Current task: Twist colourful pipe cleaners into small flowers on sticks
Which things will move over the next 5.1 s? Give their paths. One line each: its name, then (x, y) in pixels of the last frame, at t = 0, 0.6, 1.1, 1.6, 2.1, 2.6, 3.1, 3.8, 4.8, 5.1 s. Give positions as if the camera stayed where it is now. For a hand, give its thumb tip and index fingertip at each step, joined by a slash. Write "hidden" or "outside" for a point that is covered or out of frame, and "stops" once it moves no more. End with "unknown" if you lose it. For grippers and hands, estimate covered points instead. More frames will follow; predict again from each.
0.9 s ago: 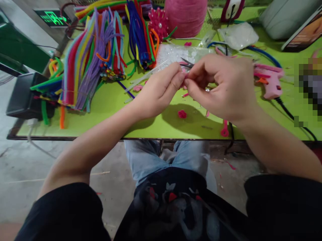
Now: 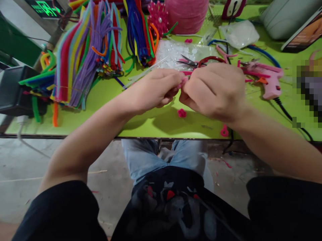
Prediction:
pink pipe cleaner flower: (184, 82) (186, 73) (186, 60) (185, 74) (183, 85) (183, 74) (185, 76) (184, 89) (188, 66) (191, 60)
left hand: (189, 74)/(171, 89) (183, 63)/(167, 85) (190, 70)/(177, 79) (181, 81)/(171, 89) (177, 93)/(170, 94) (179, 81)/(171, 87) (180, 85)/(173, 91) (185, 96)/(170, 99) (179, 60)/(177, 80) (186, 60)/(183, 74)
right hand: (176, 85)/(187, 94) (185, 67)/(191, 80) (179, 64)/(191, 79) (181, 82)/(191, 83) (181, 91)/(196, 100) (183, 79)/(190, 78) (183, 82)/(187, 89) (178, 99)/(183, 104) (182, 74)/(195, 77) (183, 65)/(195, 74)

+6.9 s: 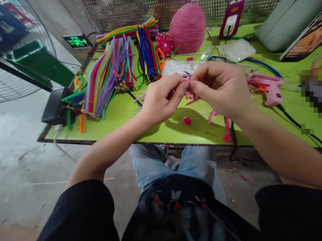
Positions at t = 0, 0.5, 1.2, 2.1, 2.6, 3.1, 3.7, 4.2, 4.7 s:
pink pipe cleaner flower: (187, 80) (186, 87) (188, 89) (186, 79) (188, 80) (187, 87) (189, 88) (188, 90) (186, 89)
left hand: (186, 84)/(180, 96) (193, 86)/(178, 100) (197, 88)/(177, 101) (189, 89)/(176, 81) (191, 84)/(182, 85) (197, 89)/(186, 92) (191, 85)/(182, 93) (195, 92)/(183, 97) (188, 92)/(181, 94)
right hand: (181, 89)/(191, 91) (186, 94)/(189, 97) (181, 95)/(188, 98) (182, 92)/(193, 91) (183, 90)/(193, 94) (185, 93)/(196, 97) (190, 92)/(198, 90) (181, 94)/(191, 97) (178, 90)/(190, 92)

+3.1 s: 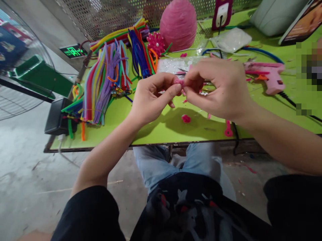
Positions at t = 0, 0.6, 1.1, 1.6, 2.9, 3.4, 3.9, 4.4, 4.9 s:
pink pipe cleaner flower: (180, 84) (183, 85) (182, 88) (180, 87) (185, 78) (183, 79) (162, 70) (159, 68) (161, 71)
scissors with red and yellow handles: (186, 72) (186, 72) (186, 72) (186, 72) hidden hidden hidden (196, 76) (202, 60)
left hand: (190, 86)/(180, 89) (185, 82)/(177, 91) (189, 89)/(178, 95) (183, 89)/(177, 92) (185, 78)/(173, 89) (181, 87)/(179, 84) (163, 66)/(159, 77) (160, 75)/(158, 73) (169, 74)/(163, 70)
right hand: (179, 90)/(191, 94) (185, 90)/(193, 86) (175, 93)/(186, 94) (171, 89)/(185, 90) (179, 83)/(182, 82) (176, 82)/(183, 88) unknown

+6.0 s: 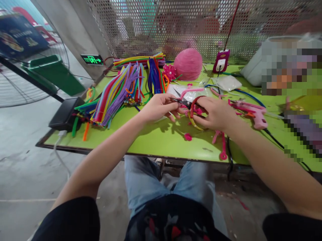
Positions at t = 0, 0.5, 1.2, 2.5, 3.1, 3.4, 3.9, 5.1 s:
pink pipe cleaner flower: (179, 102) (178, 100) (177, 100) (184, 107) (186, 104) (189, 104) (189, 110) (189, 108)
scissors with red and yellow handles: (190, 105) (190, 105) (190, 107) (198, 95) stops
pink pipe cleaner offcut: hidden hidden (204, 104) (189, 108) (173, 107) (173, 107) hidden hidden
left hand: (180, 105)/(180, 105) (178, 104)/(177, 104) (176, 103)/(176, 103) (191, 103)/(180, 113) (183, 107)/(183, 107) (188, 111)/(185, 102) (192, 110)/(181, 113) (194, 106)/(181, 113)
right hand: (192, 113)/(195, 110) (190, 113)/(195, 112) (189, 114)/(194, 113) (187, 107)/(185, 111) (191, 96)/(193, 104) (185, 106)/(189, 111) (186, 110)/(192, 116) (183, 109)/(191, 116)

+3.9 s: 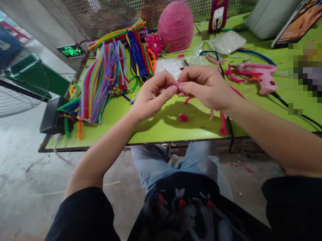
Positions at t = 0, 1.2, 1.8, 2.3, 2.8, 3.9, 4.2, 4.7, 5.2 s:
pink pipe cleaner flower: (178, 86) (177, 83) (174, 74) (177, 88) (175, 78) (176, 75) (178, 80) (180, 98) (175, 80)
left hand: (180, 86)/(171, 92) (181, 80)/(170, 92) (171, 72)/(164, 84) (182, 90)/(171, 92) (177, 77)/(167, 88) (172, 77)/(167, 85) (177, 83)/(169, 90) (184, 99)/(174, 101) (170, 76)/(164, 85)
right hand: (175, 88)/(183, 93) (170, 87)/(182, 93) (175, 74)/(179, 81) (178, 94)/(181, 96) (173, 77)/(183, 80) (165, 82)/(178, 84) (168, 88)/(181, 88) (180, 102)/(191, 102) (168, 84)/(180, 89)

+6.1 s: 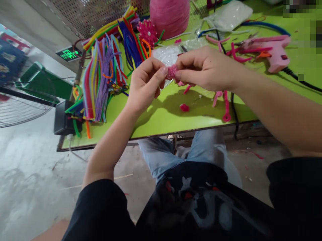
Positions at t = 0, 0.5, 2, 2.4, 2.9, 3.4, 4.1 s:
pink pipe cleaner flower: (172, 72) (177, 81) (176, 75) (174, 78) (176, 77) (172, 74) (176, 81)
left hand: (168, 69)/(160, 78) (180, 78)/(170, 87) (183, 76)/(175, 84) (182, 85)/(179, 91) (177, 82)/(179, 75) (174, 74)/(169, 78) (181, 80)/(175, 85)
right hand: (176, 78)/(179, 82) (183, 82)/(194, 83) (177, 65)/(182, 71) (170, 79)/(178, 80) (170, 76)/(182, 78) (173, 76)/(178, 82) (177, 84)/(183, 89)

